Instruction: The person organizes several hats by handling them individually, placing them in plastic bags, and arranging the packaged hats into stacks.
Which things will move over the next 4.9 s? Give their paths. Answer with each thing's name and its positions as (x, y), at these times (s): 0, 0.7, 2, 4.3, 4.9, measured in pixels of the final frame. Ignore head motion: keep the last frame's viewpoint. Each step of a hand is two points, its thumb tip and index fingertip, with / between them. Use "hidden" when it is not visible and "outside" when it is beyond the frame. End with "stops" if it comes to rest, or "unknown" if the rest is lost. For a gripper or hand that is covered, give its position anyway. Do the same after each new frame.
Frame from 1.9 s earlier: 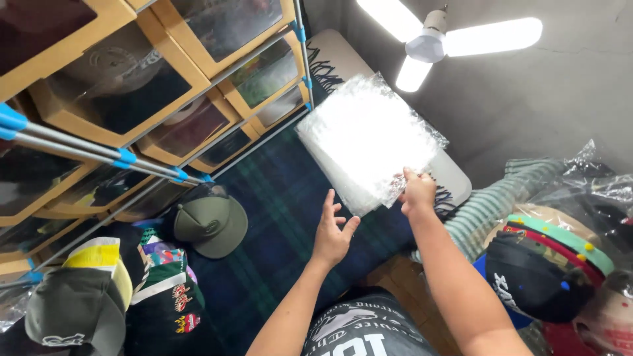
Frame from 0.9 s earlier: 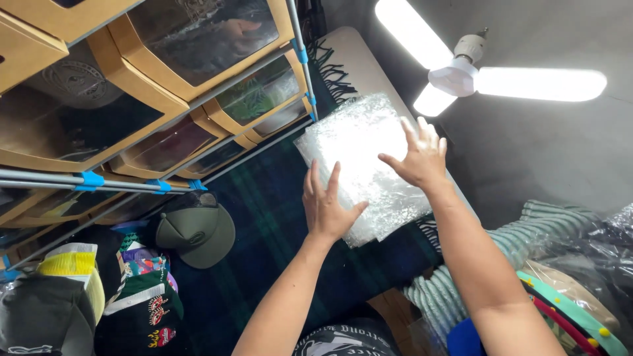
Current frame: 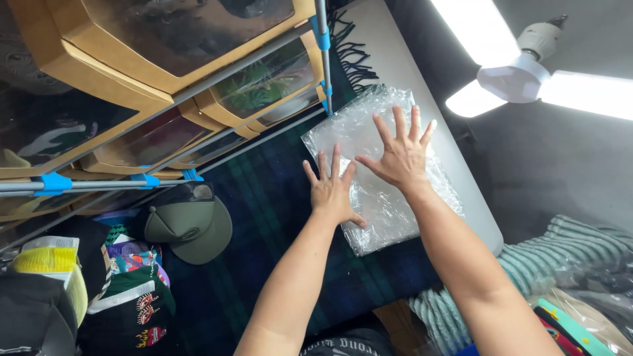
bagged black cap with red button: outside outside outside (632, 325) outside
left hand: (365, 226)/(353, 163) (366, 218)/(353, 158) outside/(266, 343) (321, 331)/(311, 295) outside
right hand: (354, 158)/(374, 115) (346, 153)/(367, 115) outside/(300, 322) outside outside

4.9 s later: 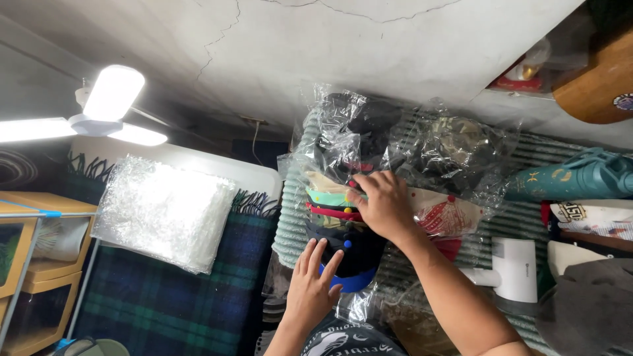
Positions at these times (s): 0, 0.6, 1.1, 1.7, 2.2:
bagged black cap with red button: (356, 163) (365, 128) (357, 134) stops
left hand: (339, 286)/(341, 253) (333, 293)/(337, 253) (351, 315)/(342, 267) (338, 315)/(335, 276) (291, 340)/(280, 309)
right hand: (348, 193)/(356, 176) (386, 126)/(388, 119) (355, 180)/(359, 169) (385, 218)/(386, 203) (354, 257)/(355, 214)

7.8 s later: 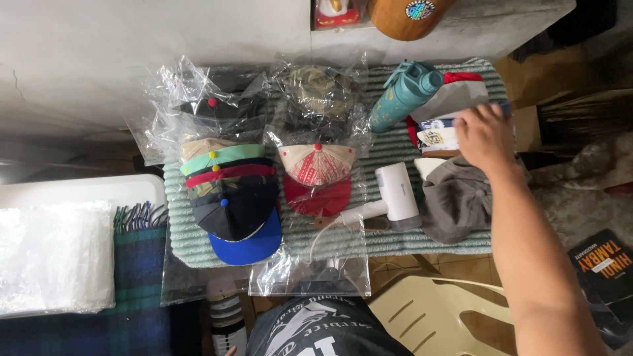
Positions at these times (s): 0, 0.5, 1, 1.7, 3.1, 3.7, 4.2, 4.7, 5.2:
blue Mr. Beef cap: (465, 119) (466, 114) (593, 155) outside outside outside outside outside outside
right hand: (457, 125)/(461, 123) (495, 108)/(489, 107) outside (193, 351)/(190, 323) outside outside outside outside outside

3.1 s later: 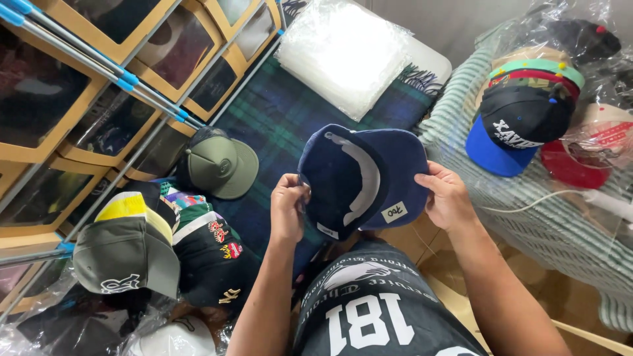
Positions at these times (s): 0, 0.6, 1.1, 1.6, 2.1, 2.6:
blue Mr. Beef cap: (362, 181) (327, 159) (288, 175) (218, 169) stops
left hand: (306, 188)/(306, 186) (308, 176)/(329, 154) (282, 201)/(283, 198) (266, 261)/(264, 258) (265, 270)/(269, 269) (303, 277)/(287, 250)
right hand: (412, 177)/(407, 164) (361, 203)/(352, 183) (334, 191)/(332, 186) (253, 180)/(258, 183) (247, 186)/(261, 186) (317, 217)/(305, 183)

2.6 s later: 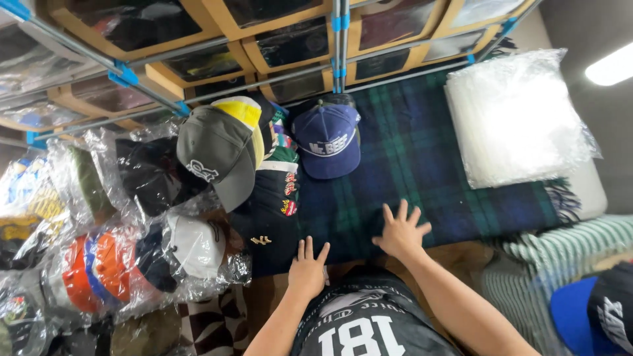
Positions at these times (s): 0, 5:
right hand: (373, 241)/(385, 204) outside

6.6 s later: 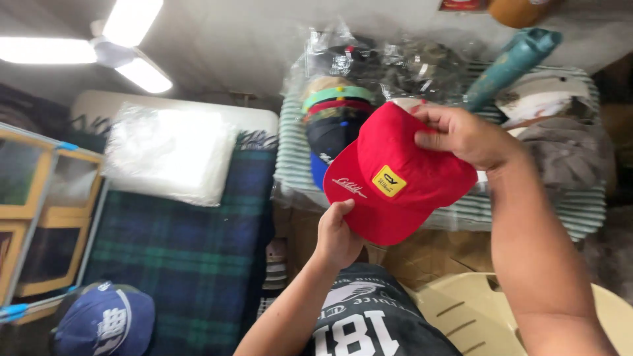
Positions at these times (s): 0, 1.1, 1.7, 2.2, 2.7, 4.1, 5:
red cap with yellow patch: (401, 176) (169, 259) (203, 259) (196, 262) (176, 288) (217, 289) (179, 283)
left hand: (356, 198)/(362, 195) (170, 315)/(191, 262) (146, 296)/(116, 295) (118, 307)/(125, 290) (165, 327)/(171, 286) (116, 332)/(109, 317) (118, 350)/(135, 310)
right hand: (409, 135)/(401, 125) (213, 287)/(187, 287) (238, 247)/(238, 230) (247, 246)/(244, 224) (219, 271)/(217, 261) (241, 264)/(232, 251) (237, 225)/(227, 237)

